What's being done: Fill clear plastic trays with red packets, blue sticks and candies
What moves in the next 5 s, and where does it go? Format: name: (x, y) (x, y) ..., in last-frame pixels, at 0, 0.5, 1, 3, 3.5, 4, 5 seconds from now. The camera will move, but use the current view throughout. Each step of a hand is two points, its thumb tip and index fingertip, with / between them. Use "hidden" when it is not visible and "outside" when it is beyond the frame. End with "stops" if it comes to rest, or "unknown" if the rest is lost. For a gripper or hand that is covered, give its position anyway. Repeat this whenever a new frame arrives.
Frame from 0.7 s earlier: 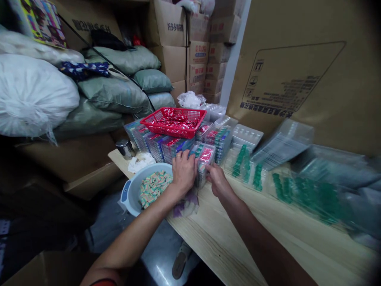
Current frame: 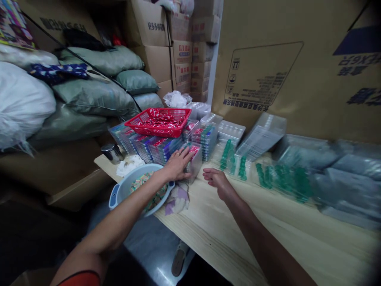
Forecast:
stack of empty clear trays: hidden hidden hidden hidden hidden (321, 255) (290, 226)
left hand: (192, 176)/(195, 152) (196, 154)/(196, 148) (197, 155)/(193, 146) unknown
right hand: (207, 174)/(203, 170) (203, 195)/(196, 189) (215, 200)/(207, 192) unknown

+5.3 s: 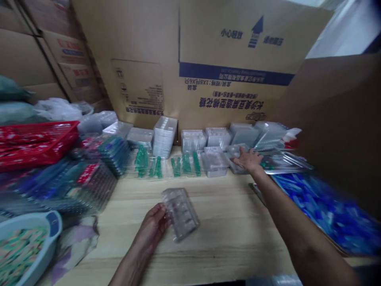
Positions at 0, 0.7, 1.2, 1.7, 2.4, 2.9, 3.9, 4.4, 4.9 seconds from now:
stack of empty clear trays: (180, 213) (199, 220) (228, 210) (196, 232) (235, 153) (239, 157) stops
stack of empty clear trays: (240, 157) (216, 171) (216, 171) (216, 171) (216, 171) hidden hidden hidden hidden
clear plastic tray: hidden hidden (177, 202) (203, 204) stops
clear plastic tray: hidden hidden hidden hidden (135, 210) (147, 205) (176, 210) stops
left hand: (172, 207)/(169, 206) (192, 206)/(192, 212) (164, 203)/(162, 200) (185, 219)/(188, 218) (117, 201)/(114, 209) (156, 228)/(155, 210) (167, 231)/(171, 214) (200, 232)/(204, 215) (182, 233)/(189, 217)
right hand: (233, 156)/(243, 148) (193, 215)/(198, 192) (218, 204)/(225, 186) (188, 229)/(193, 199) (227, 158)/(236, 149) (202, 181)/(198, 175) (220, 223)/(215, 204) (271, 197)/(267, 186) unknown

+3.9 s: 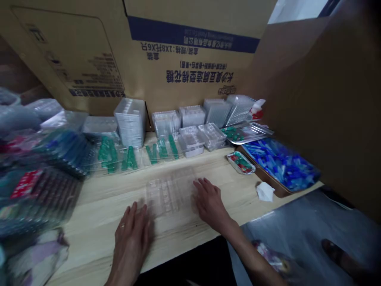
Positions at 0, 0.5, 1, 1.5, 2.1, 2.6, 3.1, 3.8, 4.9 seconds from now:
blue and teal stick: hidden hidden hidden hidden (191, 175) (185, 189) stops
blue and teal stick: hidden hidden hidden hidden (189, 171) (189, 172) (159, 192) (156, 202) (156, 202)
left hand: (148, 223)/(149, 205) (183, 213)/(185, 196) (162, 220)/(167, 204) (140, 223)/(141, 208) (131, 229)/(134, 216) (136, 230)/(138, 218) (131, 230)/(136, 219) (152, 225)/(153, 211) (178, 221)/(169, 195)
right hand: (199, 200)/(193, 184) (241, 167)/(238, 158) unknown

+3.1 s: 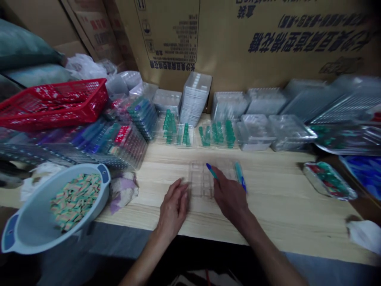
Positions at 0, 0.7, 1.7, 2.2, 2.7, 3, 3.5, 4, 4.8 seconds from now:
blue and teal stick: (213, 172) (208, 178) stops
small green and cream candy: hidden hidden hidden hidden hidden hidden hidden (107, 178) (205, 162)
left hand: (184, 194)/(188, 187) (202, 198)/(203, 187) (230, 206)/(220, 177) (229, 201)/(221, 179) (85, 200)/(81, 194) (90, 202)/(92, 197) (78, 201)/(80, 195) (111, 174)/(113, 169) (210, 159)/(205, 157)
right hand: (219, 178)/(215, 165) (227, 187)/(226, 179) (225, 187)/(220, 176) unknown

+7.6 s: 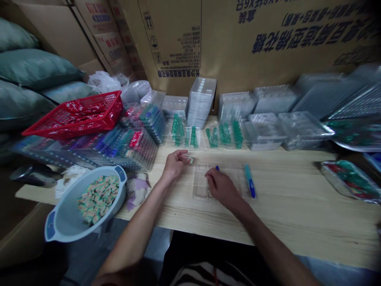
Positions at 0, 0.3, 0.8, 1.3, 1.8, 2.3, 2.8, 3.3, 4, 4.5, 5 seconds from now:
small green and cream candy: (190, 160) (201, 166) stops
small green and cream candy: hidden hidden hidden hidden hidden (222, 177) (225, 171) (216, 168) (228, 174) hidden hidden
left hand: (193, 160)/(192, 154) (199, 168)/(204, 166) (199, 163)/(203, 165) (202, 167)/(202, 170) (200, 181)/(202, 179) (231, 183)/(227, 168) (226, 171)/(226, 164) (217, 169)/(217, 162) (232, 173)/(228, 168) (228, 163)/(234, 164) (230, 164)/(233, 166)
right hand: (208, 176)/(206, 179) (208, 187)/(203, 188) (209, 188)/(203, 189) (208, 188)/(203, 189) (208, 189)/(203, 193) (235, 166)/(220, 167) (226, 175)/(223, 164) (229, 171)/(228, 167) (233, 175)/(232, 174) (235, 190)/(229, 185) (236, 191)/(230, 187)

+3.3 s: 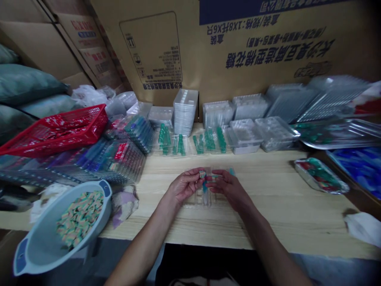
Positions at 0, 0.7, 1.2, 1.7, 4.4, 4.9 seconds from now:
small green and cream candy: (202, 175) (214, 180) hidden hidden hidden hidden
left hand: (202, 176)/(202, 169) (216, 179)/(213, 174) (215, 169)/(221, 169) (216, 170)/(219, 172) (72, 123)/(71, 127) (137, 116)/(138, 119)
right hand: (213, 177)/(213, 173) (218, 181)/(217, 180) (222, 196)/(216, 190) (222, 196)/(216, 192) unknown

